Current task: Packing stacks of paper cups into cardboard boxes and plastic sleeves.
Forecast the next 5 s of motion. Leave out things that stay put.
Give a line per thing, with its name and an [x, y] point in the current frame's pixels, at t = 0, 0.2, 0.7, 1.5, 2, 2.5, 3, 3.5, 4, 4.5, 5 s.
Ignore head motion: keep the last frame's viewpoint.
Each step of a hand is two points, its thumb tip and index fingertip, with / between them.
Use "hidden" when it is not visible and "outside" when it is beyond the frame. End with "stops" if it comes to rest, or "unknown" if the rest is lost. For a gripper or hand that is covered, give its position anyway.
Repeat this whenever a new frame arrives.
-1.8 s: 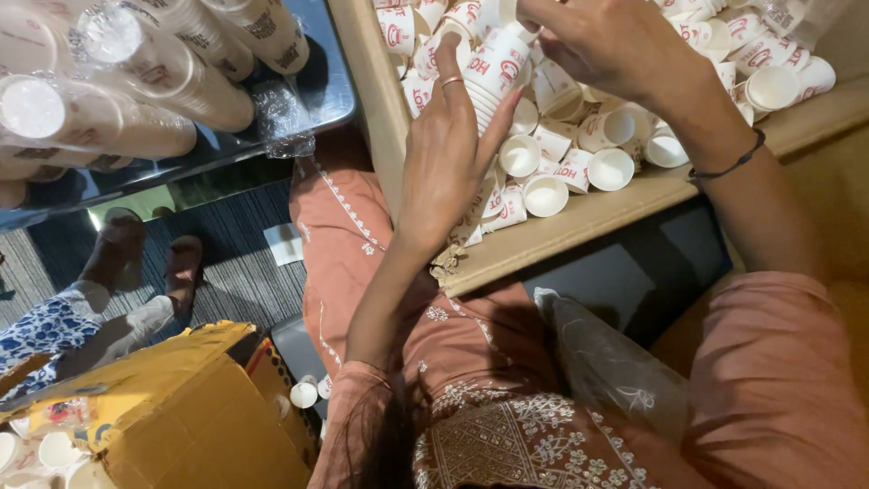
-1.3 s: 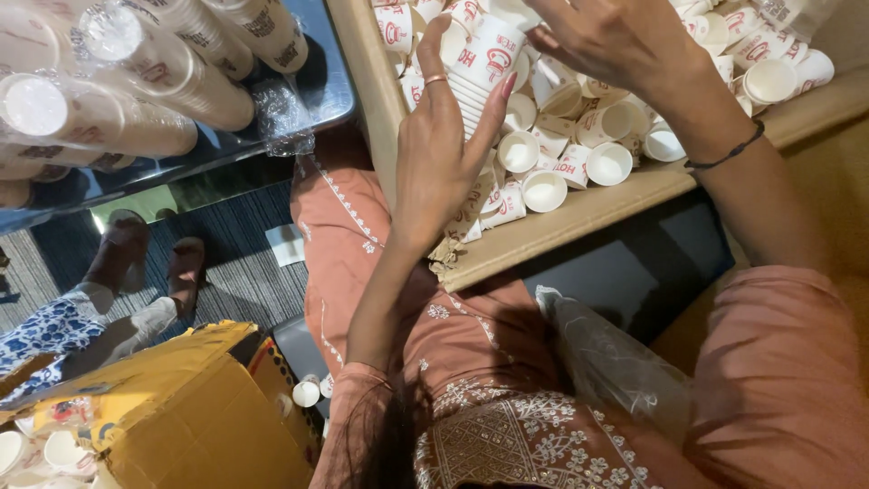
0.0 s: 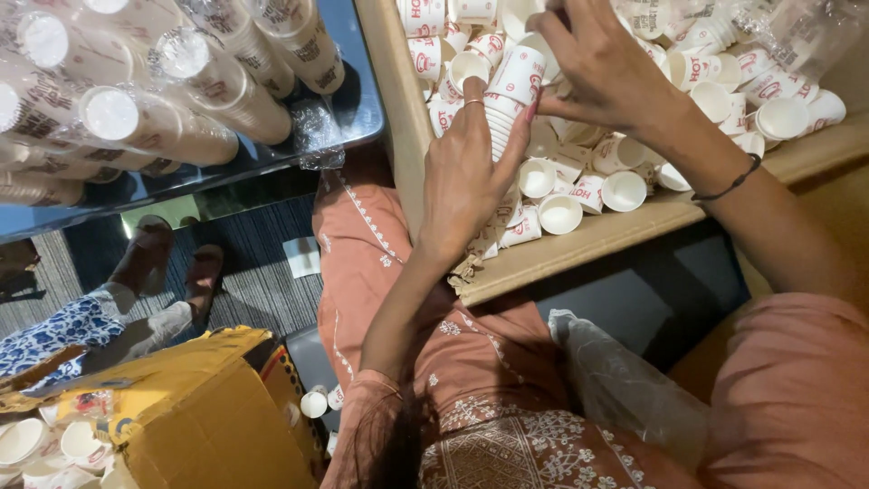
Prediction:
tall stack of paper cups: [508, 102] [513, 115] [532, 111] [525, 104] [524, 95] [536, 102] [532, 93] [520, 105] [513, 100] [521, 103] [530, 102]
white paper cup with red print: hidden hidden hidden [572, 14] [557, 35] hidden hidden hidden hidden hidden hidden
white paper cup with red print: hidden hidden hidden hidden hidden hidden hidden hidden hidden [544, 15] [576, 30]
left hand: [529, 117]/[476, 75] [532, 122]/[482, 76] [546, 140]/[507, 75] [543, 137]/[490, 78] [539, 134]/[483, 76] [547, 143]/[513, 71] [542, 133]/[504, 59] [544, 135]/[482, 50] [533, 135]/[478, 53] [536, 136]/[486, 54] [542, 143]/[504, 65]
right hand: [528, 112]/[536, 42] [535, 81]/[523, 45] [553, 70]/[541, 9] [542, 41]/outside outside/[579, 41] outside outside [527, 69]/[522, 28] [550, 152]/[551, 139] [550, 43]/outside outside/[563, 28]

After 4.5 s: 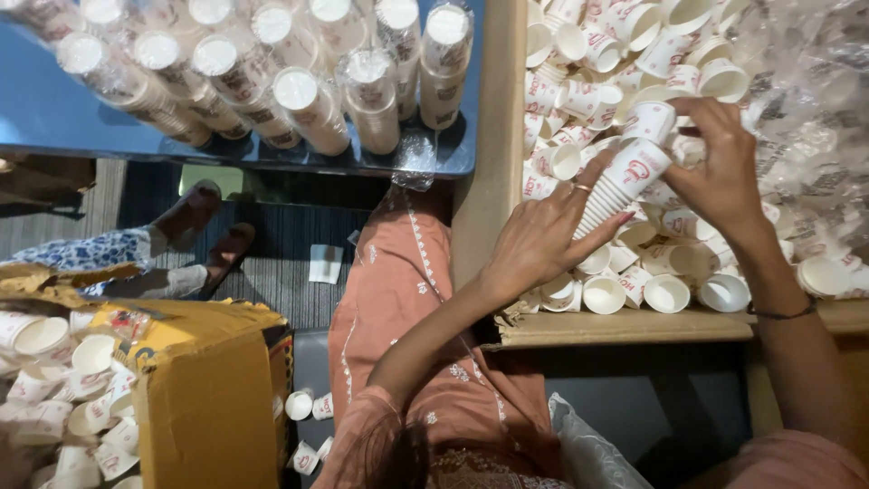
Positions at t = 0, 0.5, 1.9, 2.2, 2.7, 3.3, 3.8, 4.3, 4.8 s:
tall stack of paper cups: [618, 187] [623, 189] [619, 184] [621, 181] [610, 172] [609, 211] [607, 212] [609, 182] [618, 178]
white paper cup with red print: [649, 122] [665, 141] hidden hidden hidden hidden hidden hidden hidden
left hand: [622, 218]/[598, 139] [624, 226]/[609, 152] [624, 214]/[596, 144] [624, 213]/[597, 134] [609, 203]/[592, 130] [619, 219]/[618, 157] [611, 231]/[608, 155] [616, 198]/[599, 133] [618, 208]/[596, 138]
right hand: [648, 146]/[664, 111] [697, 116]/[654, 135] [647, 147]/[650, 128] [624, 144]/[688, 102] [581, 225]/[572, 216] [656, 142]/[644, 141] [621, 173]/[605, 211] [652, 151]/[660, 137] [648, 165]/[638, 135]

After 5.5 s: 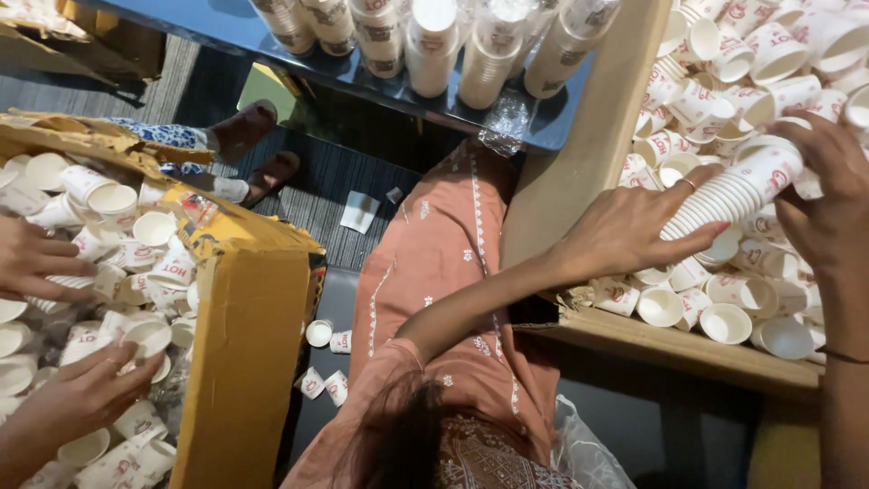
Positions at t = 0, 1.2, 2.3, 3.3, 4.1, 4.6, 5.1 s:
tall stack of paper cups: [722, 201] [643, 175] [658, 303] [590, 299] [776, 379] [855, 488] [764, 376]
few nested paper cups: hidden [667, 291] [763, 213] [668, 293] hidden hidden hidden
left hand: [714, 234]/[703, 162] [624, 172]/[646, 124] [629, 307]/[651, 259] [557, 287]/[593, 251] [758, 317]/[791, 293] unknown
right hand: [767, 177]/[768, 129] [651, 295]/[667, 252] [730, 248]/[767, 240] [649, 304]/[691, 284] [754, 390]/[799, 391] [759, 485]/outside [771, 397]/[798, 389]

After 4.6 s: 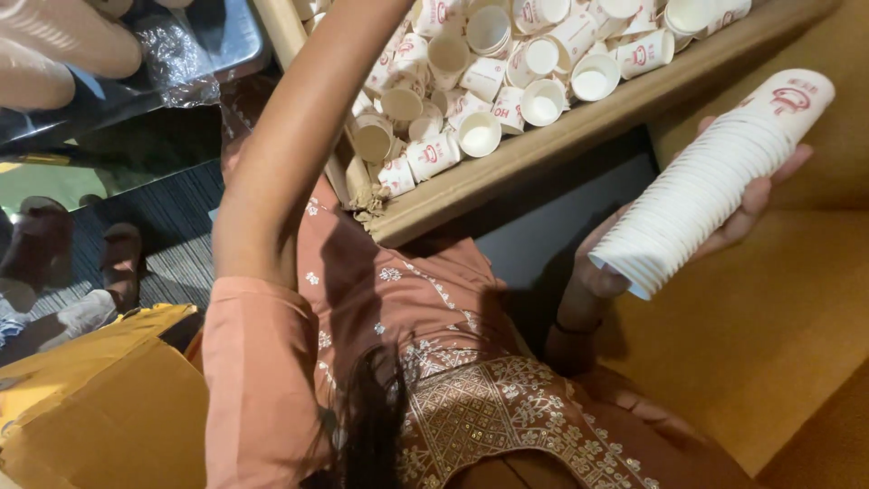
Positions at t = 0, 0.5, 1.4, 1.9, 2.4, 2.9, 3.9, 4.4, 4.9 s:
tall stack of paper cups: [709, 183] [543, 175] [279, 334] [262, 290] [261, 269] [259, 269] [263, 258] [258, 267] [232, 287]
clear plastic sleeve: hidden hidden [223, 231] [205, 212] [200, 214] [208, 208] [265, 260] [262, 268] [236, 288]
right hand: [641, 239]/[689, 209] [560, 190]/[571, 167] [286, 346]/[265, 327] [284, 313]/[260, 275] [284, 313]/[278, 241] [291, 320]/[266, 235] [320, 261]/[329, 252] [327, 252]/[324, 248] [291, 309]/[274, 293]

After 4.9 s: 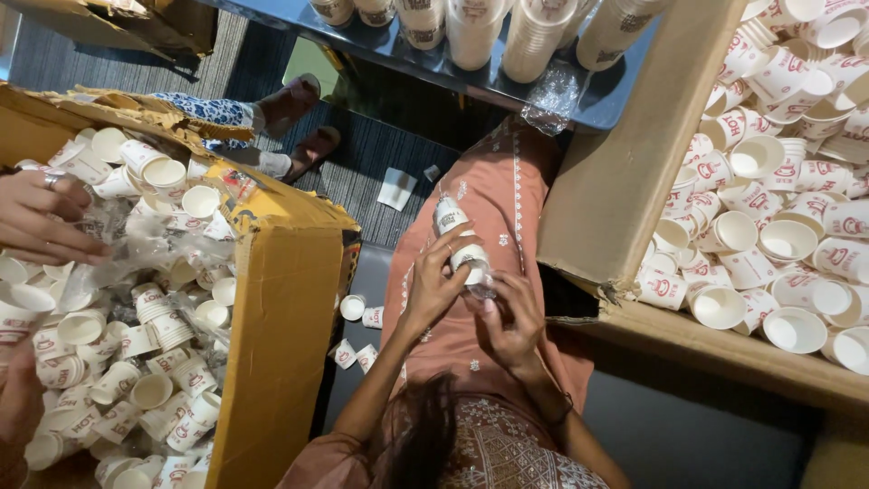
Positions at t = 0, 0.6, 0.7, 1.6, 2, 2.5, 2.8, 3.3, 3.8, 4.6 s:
tall stack of paper cups: [462, 244] [260, 102] [168, 22] hidden hidden hidden hidden hidden hidden hidden
clear plastic sleeve: [463, 247] [265, 104] [173, 22] hidden hidden hidden hidden hidden hidden hidden
short stack of paper cups: hidden hidden hidden hidden [786, 192] [795, 155] [787, 166] [793, 162] [779, 159] [793, 156]
left hand: [469, 269]/[481, 243] [314, 143]/[218, 118] [286, 99]/[198, 77] [305, 59]/[260, 46] [675, 176]/[711, 143] [755, 193]/[783, 164] [774, 195]/[801, 121] [799, 188]/[807, 106] [836, 178]/[837, 62] [823, 175]/[826, 104]
right hand: [489, 296]/[492, 276] [469, 310]/[466, 292] [471, 318]/[472, 304] [745, 121]/[782, 93] [771, 216]/[756, 160] [798, 189]/[817, 123] [796, 184]/[804, 131] [781, 227]/[810, 192] outside [764, 202]/[766, 202]

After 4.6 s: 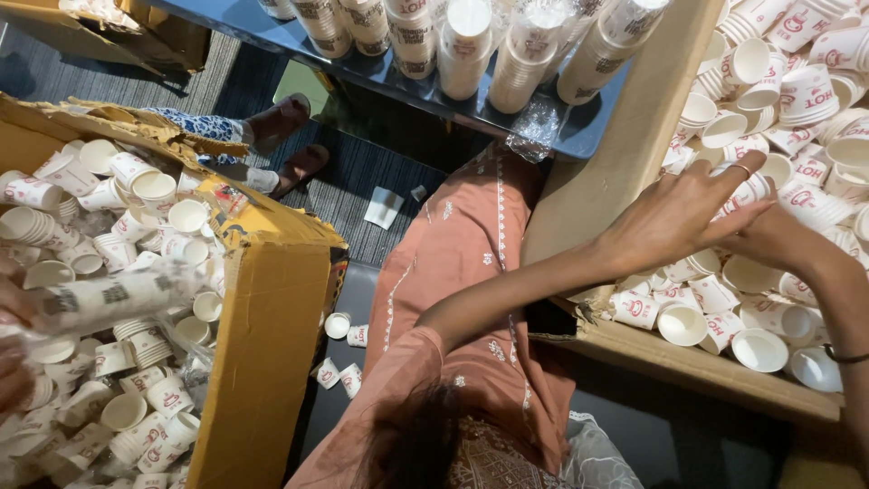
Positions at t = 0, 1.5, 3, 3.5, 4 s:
left hand: [764, 210]/[766, 148] [762, 221]/[760, 147] [757, 213]/[775, 139] [743, 225]/[770, 160] [735, 227]/[723, 144]
right hand: [723, 230]/[725, 231] [745, 216]/[750, 172] unknown

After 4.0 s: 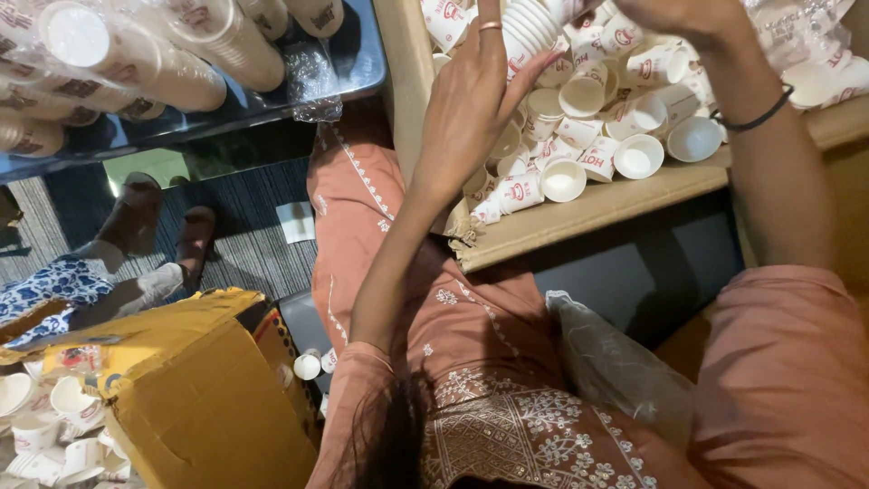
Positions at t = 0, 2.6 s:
short stack of paper cups: [527, 33] outside
right hand: [560, 4]/[558, 20] outside

